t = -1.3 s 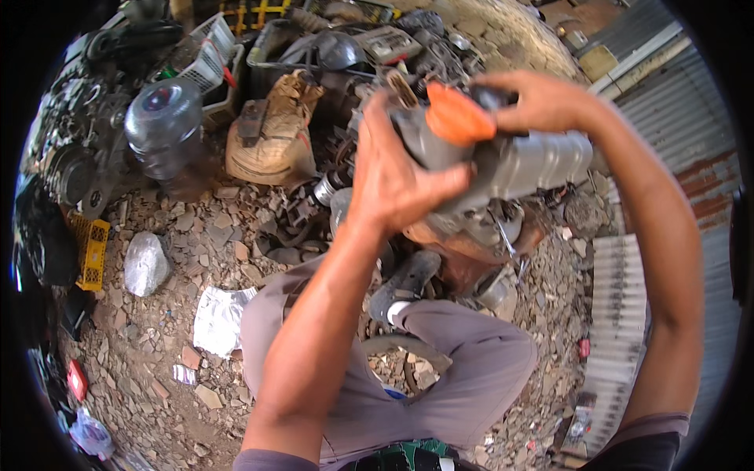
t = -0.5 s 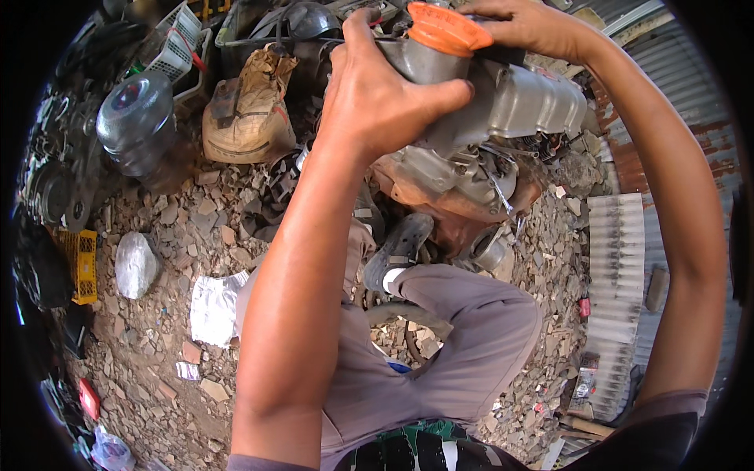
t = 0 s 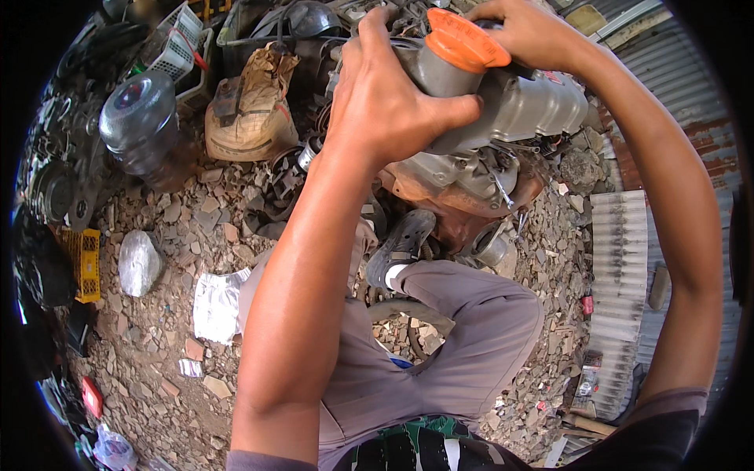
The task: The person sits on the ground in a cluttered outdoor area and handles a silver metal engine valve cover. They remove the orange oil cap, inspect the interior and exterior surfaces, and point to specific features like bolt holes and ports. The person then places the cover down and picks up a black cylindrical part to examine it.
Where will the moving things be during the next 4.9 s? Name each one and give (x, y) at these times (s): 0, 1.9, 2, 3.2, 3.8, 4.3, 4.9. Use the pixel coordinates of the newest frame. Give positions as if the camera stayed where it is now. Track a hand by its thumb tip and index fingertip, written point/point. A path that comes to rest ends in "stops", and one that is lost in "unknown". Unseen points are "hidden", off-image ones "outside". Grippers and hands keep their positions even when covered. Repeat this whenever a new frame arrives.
silver metal valve cover with orange cap: (485, 108) (488, 110) (484, 108) (497, 129) (503, 130) (494, 126) (506, 132)
black round breather cap: (492, 29) (507, 66) (504, 65) (493, 76) (494, 82) (490, 76) (491, 82)
left hand: (466, 96)/(374, 13) (457, 103)/(358, 18) (456, 103)/(357, 18) (448, 146)/(388, 35) (446, 155)/(387, 43) (441, 149)/(381, 40) (451, 158)/(394, 38)
right hand: (467, 43)/(480, 39) (457, 46)/(520, 69) (455, 45)/(515, 67) (511, 107)/(472, 43) (493, 108)/(478, 58) (494, 96)/(477, 55) (499, 118)/(482, 61)

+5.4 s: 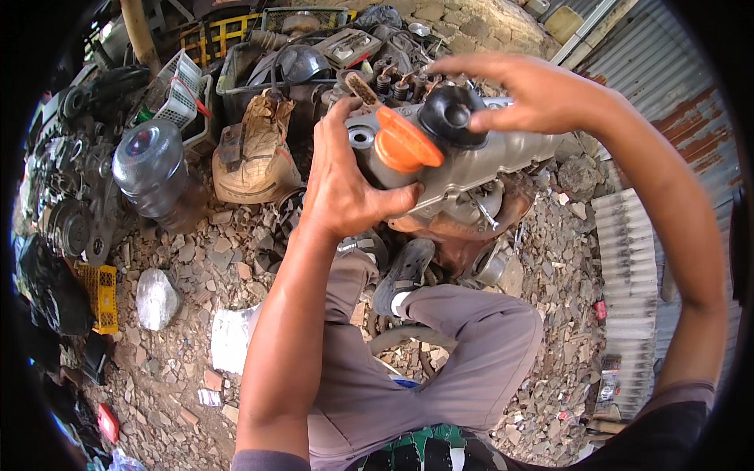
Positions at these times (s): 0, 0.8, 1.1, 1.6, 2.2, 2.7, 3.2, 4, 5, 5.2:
silver metal valve cover with orange cap: (462, 160) (442, 119) (438, 100) (425, 161) (286, 149) (218, 176) (214, 170) (219, 173) (223, 170) (279, 149)
black round breather cap: (452, 117) (402, 75) (378, 71) (359, 195) hidden hidden hidden hidden hidden hidden
left hand: (416, 193)/(348, 101) (380, 132)/(318, 114) (339, 133)/(314, 133) (336, 143)/(395, 157) unknown
right hand: (480, 118)/(450, 68) (494, 126)/(479, 120) (496, 84)/(485, 78) (405, 86)/(421, 94) (430, 222)/(435, 154) (418, 273)/(387, 196) (422, 273)/(389, 199) (443, 253)/(403, 189) (445, 262)/(430, 217) (450, 238)/(433, 192)

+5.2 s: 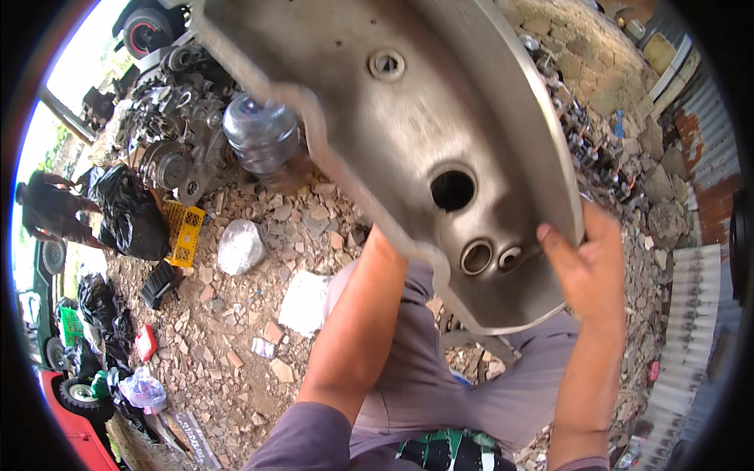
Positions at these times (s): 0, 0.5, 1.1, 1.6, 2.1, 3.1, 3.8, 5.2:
silver metal valve cover with orange cap: (412, 124) (473, 148) (475, 148) (472, 158) (468, 172) (552, 183) (566, 195) (552, 189)
black round breather cap: hidden (409, 176) (404, 177) (377, 145) (397, 151) (501, 209) (503, 235) (487, 209)
right hand: (546, 231)/(537, 188) (548, 206)/(524, 156) (542, 210)/(529, 148) (520, 209)/(512, 149) (515, 223)/(508, 178) (536, 266)/(533, 234) (535, 276)/(532, 250) (568, 237)/(565, 223)

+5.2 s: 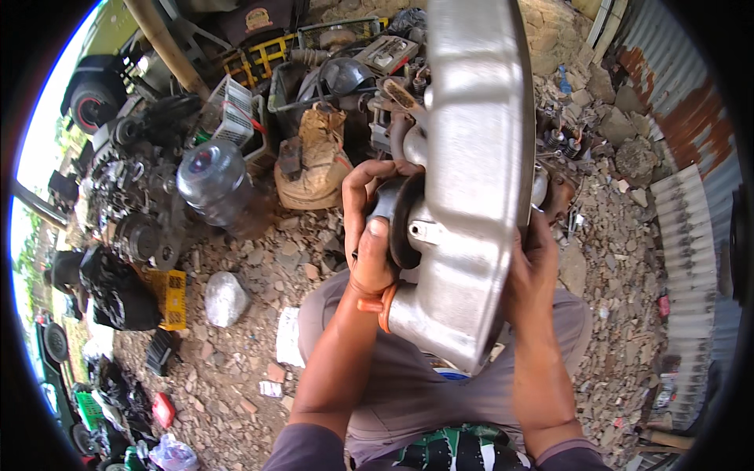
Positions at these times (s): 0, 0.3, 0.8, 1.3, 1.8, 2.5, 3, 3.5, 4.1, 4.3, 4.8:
silver metal valve cover with orange cap: (469, 177) (377, 152) (312, 161) (323, 153) (321, 155) (321, 182) (298, 182) (283, 177) (348, 181) (355, 179) (387, 180)
black round breather cap: (398, 219) hidden hidden hidden hidden hidden hidden hidden hidden hidden (329, 227)
left hand: (384, 227)/(388, 165) (301, 227)/(342, 192) (300, 236)/(341, 212) (305, 224)/(347, 204) (311, 208)/(353, 190) (310, 227)/(352, 209) (301, 247)/(341, 230) (301, 248)/(340, 232) (310, 216)/(353, 202) (312, 209)/(357, 195) (320, 200)/(366, 190)
right hand: (504, 218)/(501, 203) (477, 208)/(487, 185) (445, 313)/(460, 184) (463, 298)/(472, 178) (451, 280)/(455, 178) (440, 278)/(432, 188) (411, 299)/(413, 205) (401, 321)/(401, 230) (440, 276)/(438, 189) (442, 263)/(437, 176) (451, 251)/(444, 170)

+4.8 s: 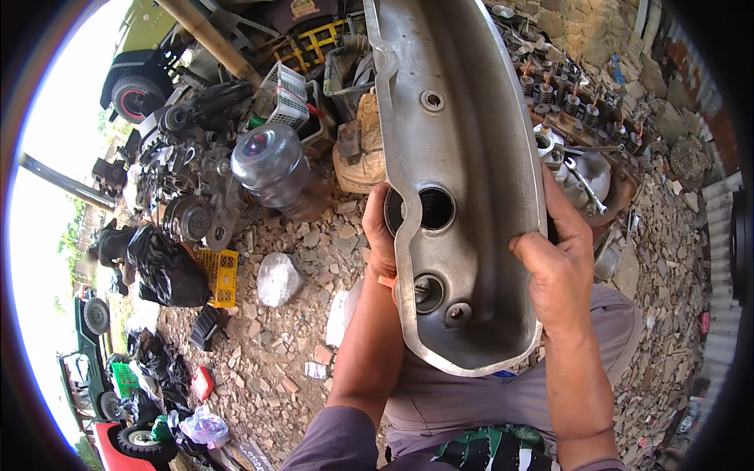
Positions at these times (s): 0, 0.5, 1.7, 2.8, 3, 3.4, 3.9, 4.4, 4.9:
silver metal valve cover with orange cap: (457, 165) (467, 171) (496, 172) (533, 165) (539, 170) (543, 182) (546, 191) (561, 197) (556, 188)
black round breather cap: (394, 212) (397, 202) hidden hidden hidden hidden (487, 232) (505, 241) (525, 248)
silver open-end wrench: (584, 184) (584, 184) (584, 184) (584, 184) (584, 184) (584, 184) (604, 200) (635, 231) (583, 251)
left hand: (385, 183)/(433, 176) (395, 176)/(444, 164) unknown
right hand: (525, 244)/(518, 157) (529, 238)/(520, 155) (537, 229)/(532, 163) (553, 268)/(576, 184) (549, 284)/(583, 199) (597, 211)/(606, 188) (595, 210)/(586, 180) (649, 263)/(648, 225) (585, 290)/(594, 258)

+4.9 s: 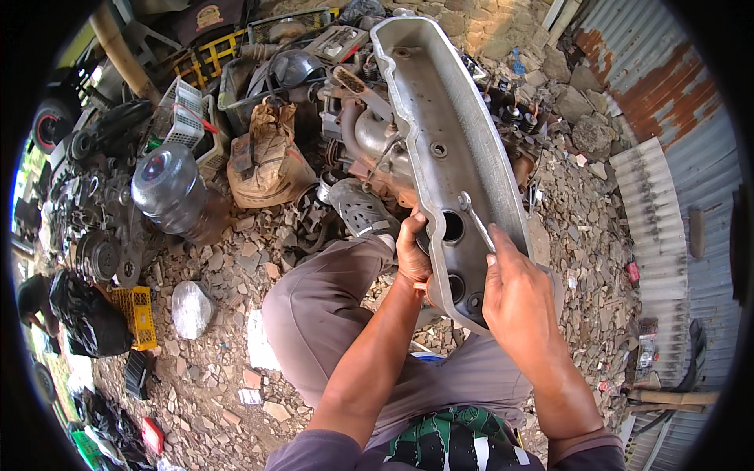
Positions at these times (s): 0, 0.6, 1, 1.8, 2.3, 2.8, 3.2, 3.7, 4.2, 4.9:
silver metal valve cover with orange cap: (448, 174) (442, 176) (440, 178) (437, 175) (442, 176) (444, 169) (467, 164) (412, 164) (383, 178) (391, 182)
silver open-end wrench: (481, 227) (490, 225) (466, 239) (489, 207) (540, 229) (517, 213) (536, 209) (563, 201) (474, 231) (508, 231)
left hand: (420, 217)/(442, 198) (405, 220)/(442, 205) (398, 221)/(435, 205) (398, 221)/(429, 205) (403, 221)/(427, 212) (405, 216)/(429, 200) (443, 149)/(449, 152) (421, 198)/(423, 178) (398, 215)/(400, 195) (411, 223)/(402, 191)
right hand: (491, 263)/(495, 232) (487, 276)/(494, 234) (480, 280)/(482, 238) (487, 266)/(500, 214) (529, 241)/(536, 231) (500, 232)/(500, 228) (522, 224)/(519, 213) (551, 218)/(549, 201) (483, 253)/(484, 240) (496, 250)/(496, 236)

